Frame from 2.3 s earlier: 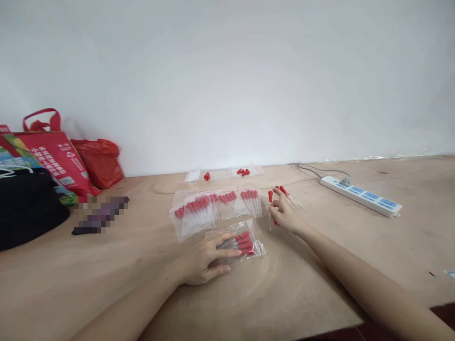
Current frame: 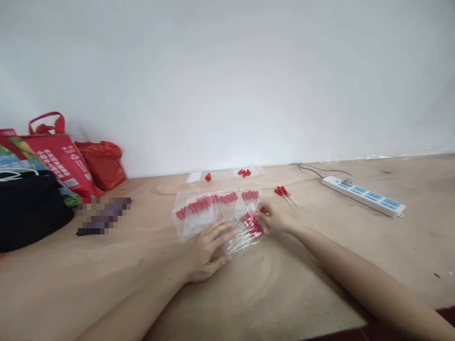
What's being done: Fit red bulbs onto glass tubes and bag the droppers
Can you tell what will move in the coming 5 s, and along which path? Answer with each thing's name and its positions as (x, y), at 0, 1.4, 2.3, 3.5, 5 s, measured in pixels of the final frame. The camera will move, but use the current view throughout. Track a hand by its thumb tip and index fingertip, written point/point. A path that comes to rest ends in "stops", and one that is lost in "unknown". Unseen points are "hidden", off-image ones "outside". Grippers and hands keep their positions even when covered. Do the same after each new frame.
clear zip bag of droppers: (245, 233) (248, 203) stops
glass dropper with red bulb: hidden (290, 197) (279, 197) (261, 217) (242, 238)
left hand: (228, 255)/(237, 233) (226, 242)/(230, 231) (234, 256)/(237, 241) (234, 256)/(237, 238) (230, 259)/(243, 250)
right hand: (254, 215)/(258, 216) (283, 196)/(287, 193) (276, 194)/(276, 193) (262, 211)/(267, 204) (252, 236)/(252, 236)

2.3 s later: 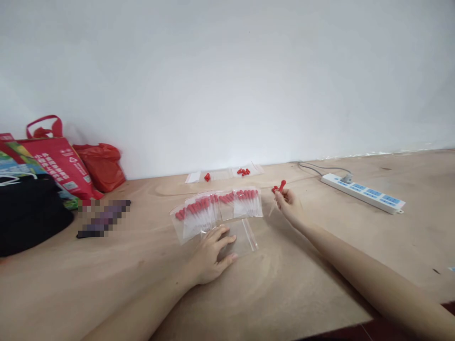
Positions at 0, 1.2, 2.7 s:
glass dropper with red bulb: (278, 196) (260, 216) (241, 238)
left hand: (234, 256)/(236, 241) (234, 256)/(237, 238) (229, 259)/(242, 250)
right hand: (275, 193)/(275, 192) (261, 210)/(266, 203) (251, 235)/(251, 235)

